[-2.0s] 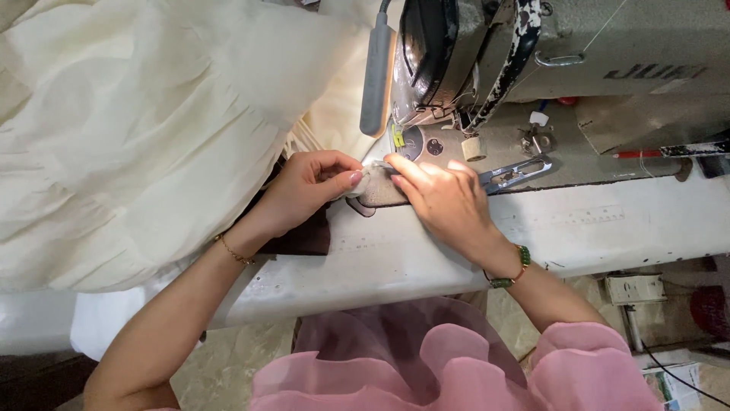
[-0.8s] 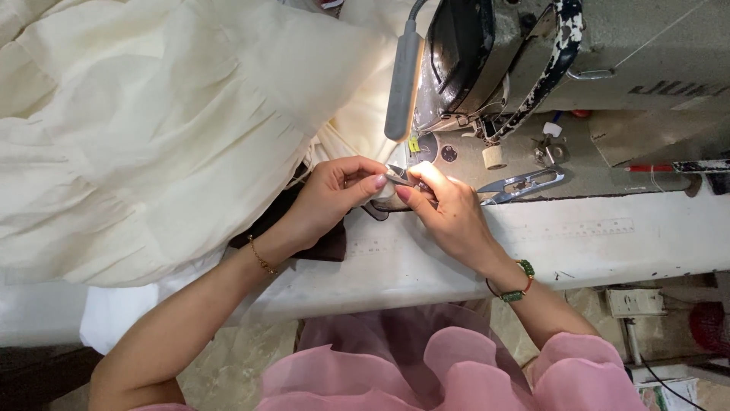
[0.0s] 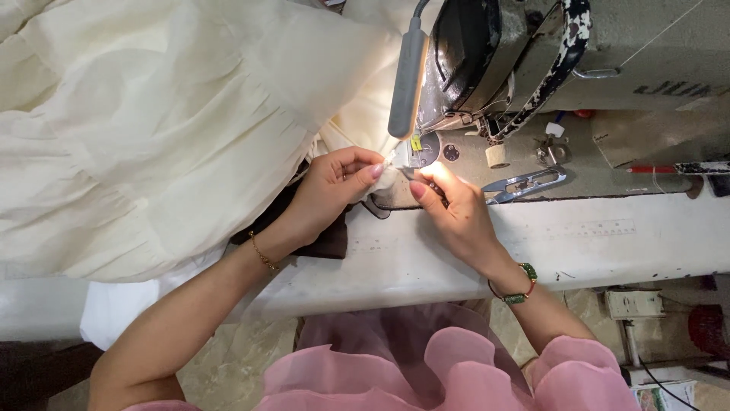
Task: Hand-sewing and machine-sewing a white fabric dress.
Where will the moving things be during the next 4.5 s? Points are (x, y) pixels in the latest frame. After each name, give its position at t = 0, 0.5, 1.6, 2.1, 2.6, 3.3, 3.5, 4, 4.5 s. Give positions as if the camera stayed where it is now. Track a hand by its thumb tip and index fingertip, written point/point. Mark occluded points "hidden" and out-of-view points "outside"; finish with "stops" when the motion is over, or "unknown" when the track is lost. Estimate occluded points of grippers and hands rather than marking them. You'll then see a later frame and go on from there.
cream-white tiered dress: (182, 131) (181, 128) (185, 127) (183, 126) (177, 129) (115, 117) (103, 121) (111, 149) (117, 150)
metal thread snips: (421, 180) (415, 178) (420, 176) (418, 174) (496, 179) (499, 165) stops
left hand: (379, 173)/(387, 170) (382, 176)/(391, 174) (380, 170)/(391, 163) (384, 174)/(394, 169) (378, 221)/(375, 181) (315, 201)/(316, 193) (312, 216)/(312, 207) (405, 393)/(395, 368) (362, 252)/(348, 237)
right hand: (414, 187)/(417, 180) (404, 188)/(416, 182) (414, 184)/(418, 182) (410, 181)/(416, 178) (476, 188)/(491, 174) (364, 212)/(364, 197) (360, 217)/(360, 199) (369, 293)/(366, 279) (691, 272)/(659, 308)

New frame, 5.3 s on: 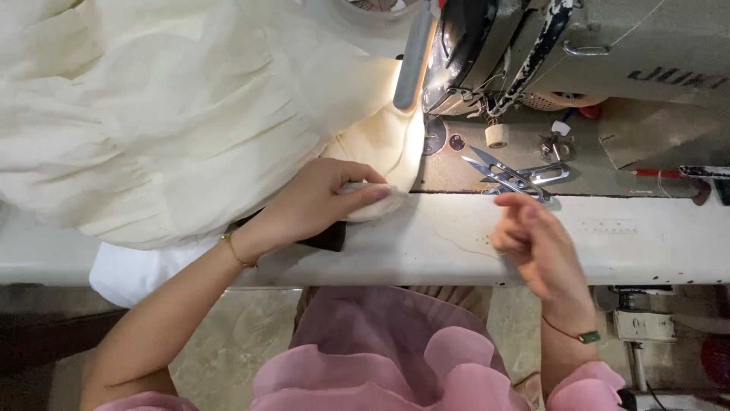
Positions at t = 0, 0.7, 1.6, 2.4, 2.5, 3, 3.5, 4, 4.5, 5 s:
cream-white tiered dress: (194, 114) (237, 101) (240, 107) (178, 88) (165, 76) (187, 37) (220, 16) (231, 22) stops
left hand: (383, 194)/(380, 193) (402, 170)/(398, 167) (410, 175)/(406, 170) (397, 161)/(396, 156) (397, 159)/(398, 153) (414, 144)/(417, 147) (422, 133)/(424, 131) (426, 140)/(430, 134) (430, 139)/(433, 133) (429, 140)/(436, 131)
right hand: (540, 202)/(510, 201) outside outside (424, 177)/(424, 148) (414, 169)/(414, 148) (460, 153)/(475, 141) (458, 135)/(464, 127) (454, 136)/(463, 132) (443, 143)/(455, 135) (447, 142)/(454, 131)

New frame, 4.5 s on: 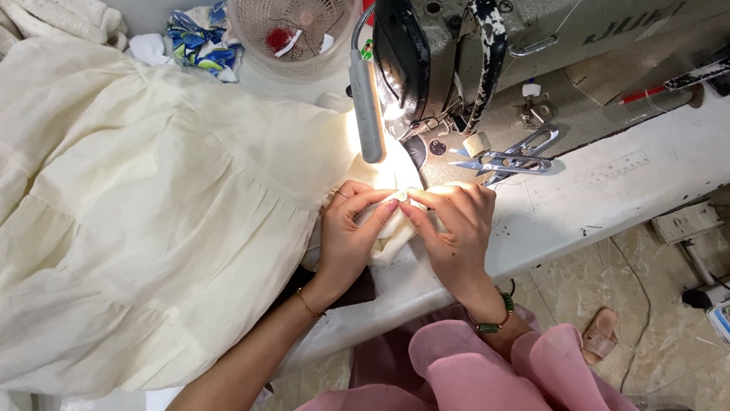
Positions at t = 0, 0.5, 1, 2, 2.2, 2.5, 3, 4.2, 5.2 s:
cream-white tiered dress: (168, 209) (166, 211) (167, 211) (173, 209) (174, 208) (174, 208) (173, 208) (182, 218) (179, 221)

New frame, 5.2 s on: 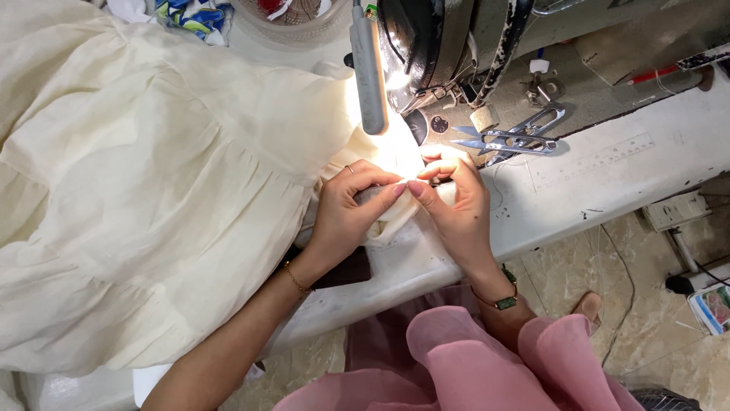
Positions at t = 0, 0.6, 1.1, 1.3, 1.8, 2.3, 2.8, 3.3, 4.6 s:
cream-white tiered dress: (171, 184) (171, 182) (171, 177) stops
metal thread snips: (509, 140) (509, 140) (509, 140) (509, 140) (510, 132) (463, 178) (430, 190) (431, 190) (523, 145)
left hand: (398, 192)/(400, 184) (395, 185)/(400, 183) (404, 189)/(416, 172) (414, 198)/(418, 180) (406, 179)/(401, 170) (405, 175)/(410, 170) (410, 187)/(415, 180) (412, 192)/(417, 183) (403, 183)/(403, 177)
right hand: (413, 185)/(422, 176) (419, 179)/(415, 166) (436, 179)/(439, 170) (447, 169)/(452, 162) (487, 139)/(502, 130) (465, 177)/(455, 179) (427, 190)/(421, 205) (430, 190)/(421, 204) (435, 183)/(444, 165)

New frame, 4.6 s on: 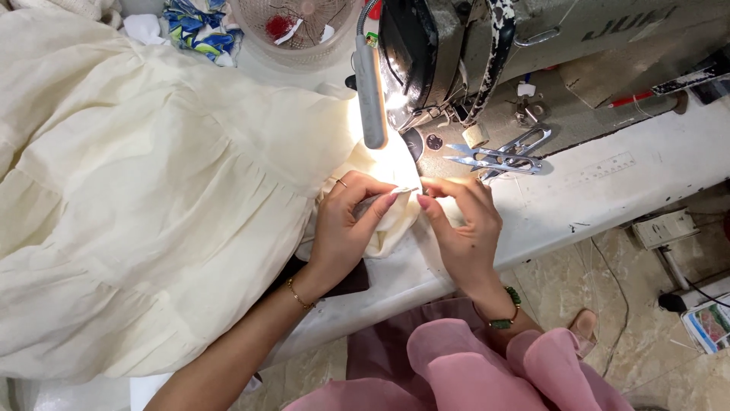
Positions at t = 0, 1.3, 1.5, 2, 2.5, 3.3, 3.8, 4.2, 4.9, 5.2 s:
metal thread snips: (497, 160) (409, 208) (411, 200) (413, 199) (422, 188) (484, 157) stops
right hand: (420, 198)/(428, 181) (413, 215)/(409, 232) (415, 206)/(406, 219) (416, 203)/(411, 216) (428, 198)/(417, 212) (412, 198)/(419, 186) (403, 197)/(410, 187) (409, 197)/(414, 189) (408, 199)/(412, 194) (409, 202)/(416, 199)

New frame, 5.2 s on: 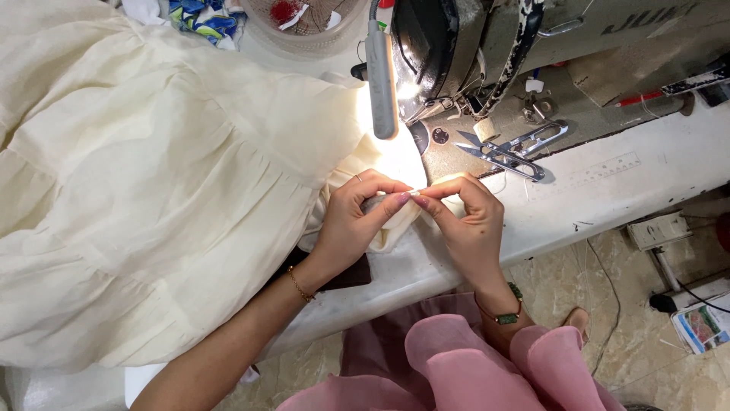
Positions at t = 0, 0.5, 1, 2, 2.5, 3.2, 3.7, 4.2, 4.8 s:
left hand: (403, 201)/(408, 193) (395, 192)/(404, 194) (396, 190)/(407, 195) (401, 200)/(407, 198) (400, 196)/(408, 198) (400, 198)/(408, 200) (401, 204)/(402, 199) (400, 211)/(401, 203) (403, 213)/(403, 209)
right hand: (418, 198)/(426, 195) (422, 195)/(422, 183) (424, 194)/(411, 185) (419, 200)/(417, 188) (422, 199)/(413, 189) (422, 204)/(413, 191) (423, 201)/(420, 189) stops

